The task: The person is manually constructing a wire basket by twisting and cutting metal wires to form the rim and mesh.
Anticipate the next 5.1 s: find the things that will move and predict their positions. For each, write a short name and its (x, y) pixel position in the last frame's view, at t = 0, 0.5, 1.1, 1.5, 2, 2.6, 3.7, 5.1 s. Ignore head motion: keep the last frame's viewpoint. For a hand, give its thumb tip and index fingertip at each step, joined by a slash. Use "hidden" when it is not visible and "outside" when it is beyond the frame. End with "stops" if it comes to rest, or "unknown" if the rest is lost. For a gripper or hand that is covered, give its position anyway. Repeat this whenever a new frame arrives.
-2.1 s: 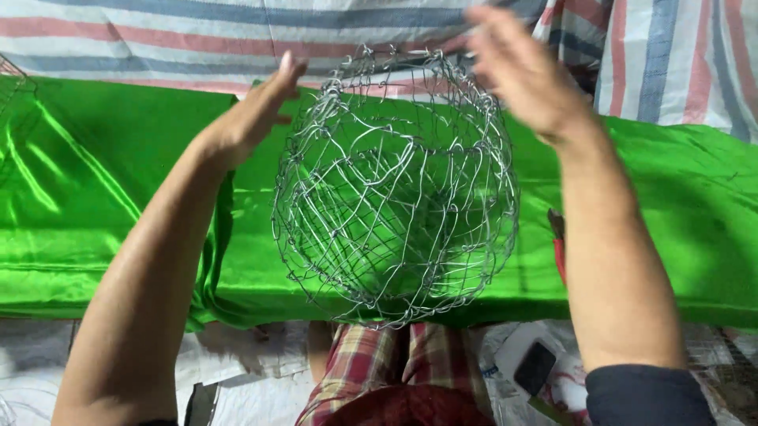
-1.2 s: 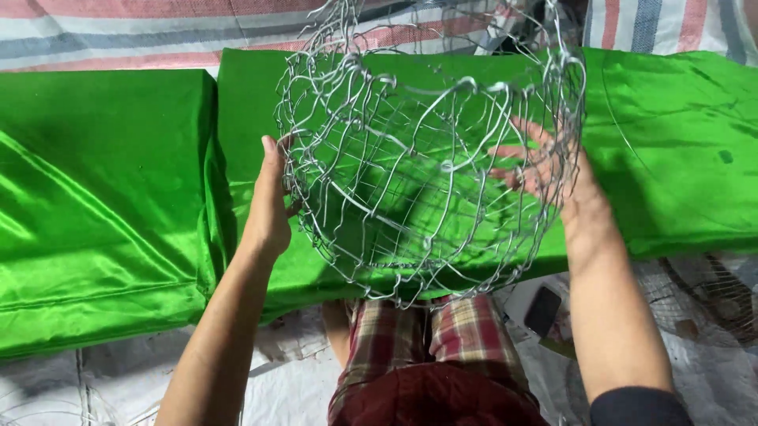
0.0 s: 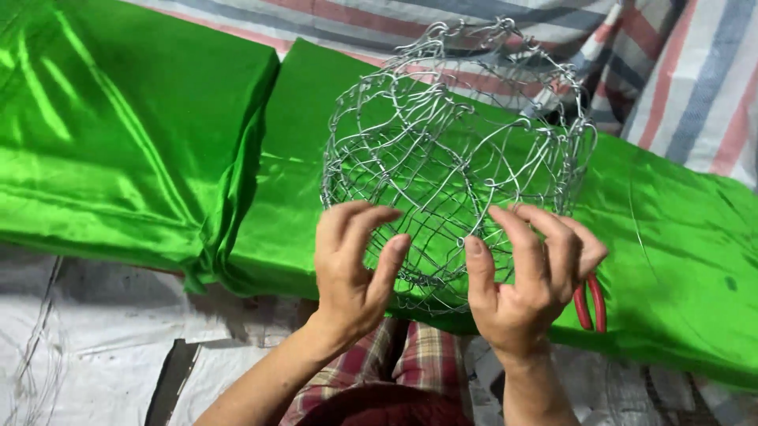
silver wire mesh basket: (456, 166) (453, 157) (458, 156) (456, 163) (447, 169) (450, 167) (456, 160) (410, 169)
left hand: (404, 236)/(393, 212) (413, 204)/(428, 221) (423, 206)/(430, 208) (345, 190)/(355, 173) (357, 161)/(374, 190) (352, 157)/(386, 185) (309, 144)/(321, 128) (374, 221)/(320, 157)
right hand: (471, 236)/(492, 212) (429, 236)/(450, 232) (439, 227)/(456, 243) (439, 233)/(457, 246) (444, 238)/(460, 251) (464, 241)/(476, 253) (498, 225)/(500, 247) (486, 193)/(521, 122)

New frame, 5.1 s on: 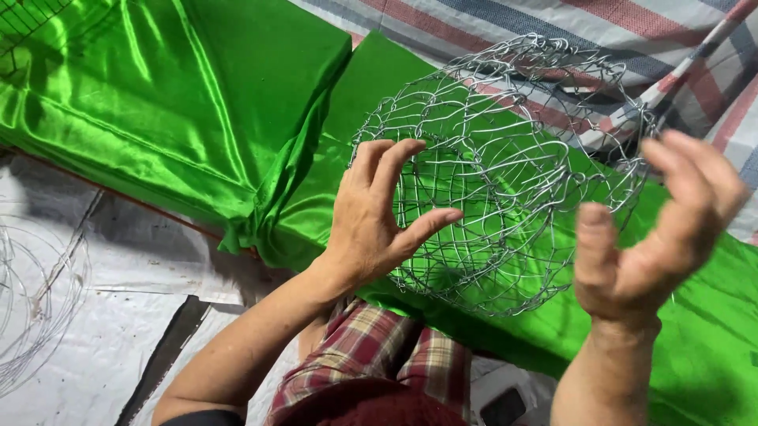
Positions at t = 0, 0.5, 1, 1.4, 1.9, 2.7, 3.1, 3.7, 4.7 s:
silver wire mesh basket: (503, 172) (496, 165) (498, 159) (502, 166) (501, 167) (486, 164) (481, 168) (491, 159) (484, 170)
left hand: (457, 214)/(420, 141) (441, 191)/(418, 131) (448, 178)/(404, 198) (434, 164)/(402, 195) (430, 193)/(399, 193) (465, 190)/(428, 216) (460, 190)/(428, 214) (321, 136)/(328, 111) (362, 178)/(342, 143)
right hand: (594, 208)/(641, 148) (496, 187)/(555, 143) (499, 178)/(557, 149) (489, 184)/(545, 152) (501, 180)/(551, 151) (504, 176)/(543, 149) (507, 178)/(536, 157) (681, 245)/(661, 210) (604, 266)/(593, 237)

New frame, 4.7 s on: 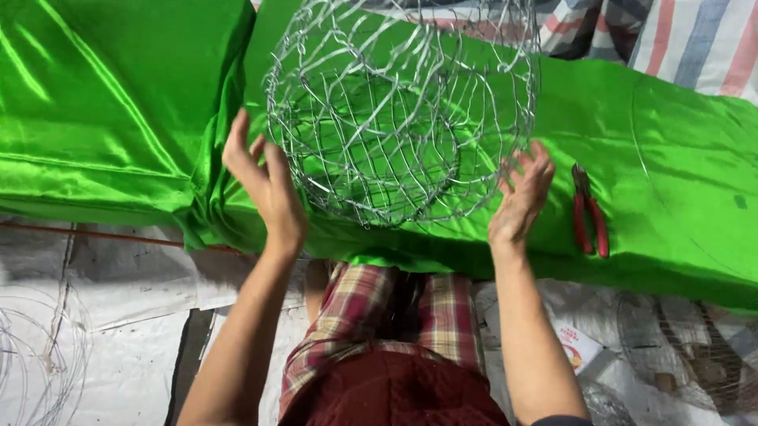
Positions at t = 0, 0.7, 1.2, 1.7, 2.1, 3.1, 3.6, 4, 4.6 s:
silver wire mesh basket: (400, 101) (408, 109) (404, 105) (400, 107) (402, 109) (421, 104) (438, 114) (420, 102) (418, 128)
left hand: (277, 144)/(247, 116) (431, 212)/(390, 210) (431, 216)/(389, 223) (424, 212)/(392, 216) (415, 222)/(389, 222) (260, 131)/(291, 126) (273, 143)/(288, 147) (211, 127)/(235, 109) (263, 30)/(294, 17)
right hand: (547, 159)/(536, 138) (466, 200)/(462, 191) (453, 192)/(468, 196) (477, 187)/(470, 196) (446, 213)/(467, 208) (393, 241)/(415, 213) (404, 246)/(417, 224) (566, 163)/(585, 137) (522, 235)/(530, 174)

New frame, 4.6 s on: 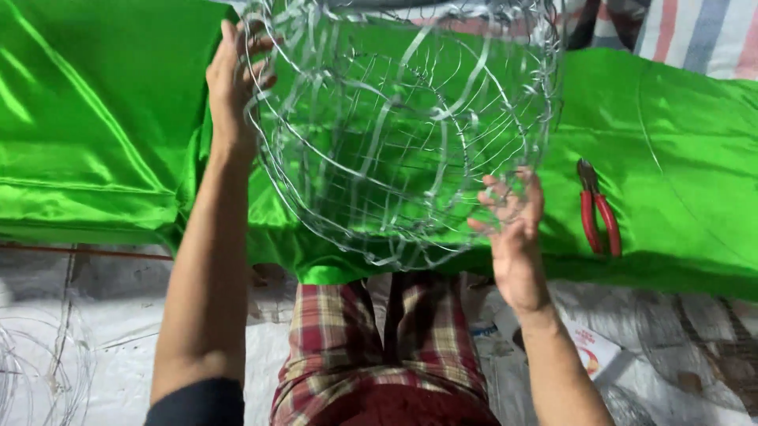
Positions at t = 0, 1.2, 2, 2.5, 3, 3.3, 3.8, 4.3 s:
silver wire mesh basket: (403, 124) (415, 121) (412, 112) (404, 118) (410, 114) (405, 113) (390, 102) (397, 122)
left hand: (228, 35)/(266, 19) (424, 245)/(414, 210) (419, 225)/(411, 210) (412, 243)/(410, 220) (416, 244)/(410, 225) (252, 185)/(249, 161) (197, 31)/(263, 34) (207, 70)/(255, 55)
right hand: (515, 233)/(525, 166) (446, 248)/(447, 213) (444, 225)/(458, 216) (441, 231)/(452, 217) (447, 234)/(450, 212) (566, 157)/(553, 131) (505, 204)/(530, 156) (475, 265)/(510, 222)

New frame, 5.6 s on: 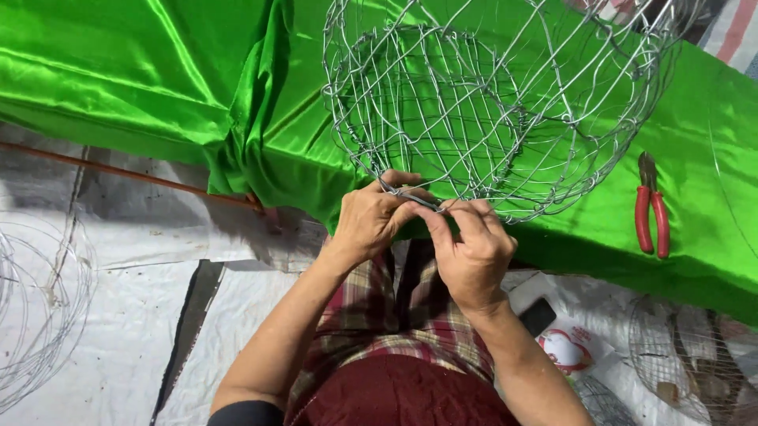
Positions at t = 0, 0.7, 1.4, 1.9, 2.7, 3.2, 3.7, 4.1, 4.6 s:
silver wire mesh basket: (491, 85) (500, 86) (483, 90) (485, 86) (436, 81) (425, 89) (433, 89) (436, 89) (429, 85)
left hand: (424, 207)/(427, 199) (425, 204)/(429, 191) (467, 217)/(459, 179) (472, 214)/(464, 191) (390, 213)/(355, 193) (407, 216)/(403, 184) (415, 208)/(409, 185) (412, 209)/(398, 172) (375, 189)/(387, 182)
right hand: (421, 206)/(440, 209) (426, 202)/(437, 184) (488, 225)/(525, 185) (482, 212)/(515, 211) (426, 219)/(480, 202) (426, 226)/(441, 203) (413, 208)/(448, 208) (428, 218)/(451, 200) (443, 218)/(457, 206)

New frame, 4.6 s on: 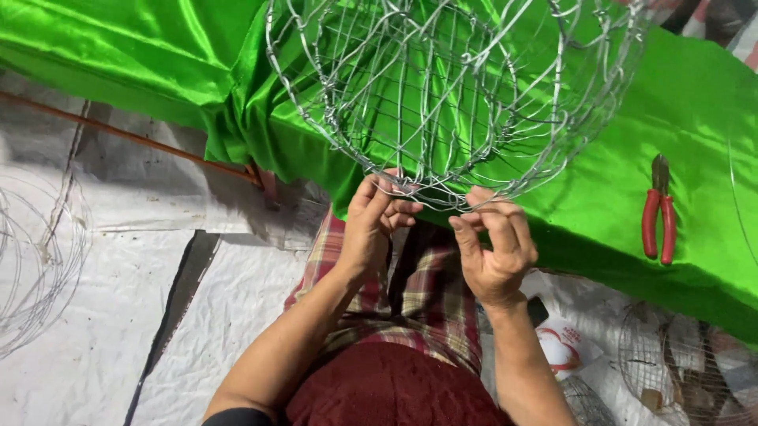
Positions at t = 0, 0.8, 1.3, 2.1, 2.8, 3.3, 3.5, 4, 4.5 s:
silver wire mesh basket: (450, 77) (438, 61) (512, 56) (541, 75) (537, 74) (530, 80) (530, 78) (533, 74) (536, 69)
left hand: (385, 180)/(397, 174) (280, 96)/(250, 58) outside (458, 199)/(459, 167) (455, 182)/(452, 169) (447, 171)/(450, 168) (448, 169)/(453, 166) (447, 202)/(429, 175) (502, 206)/(501, 170)
right hand: (453, 213)/(468, 202) (594, 152)/(589, 121) (558, 204)/(642, 147) (471, 212)/(496, 191) (479, 203)/(478, 197) (488, 195)/(486, 213) (491, 192)/(488, 214) (541, 221)/(564, 212) (527, 202)/(532, 189)

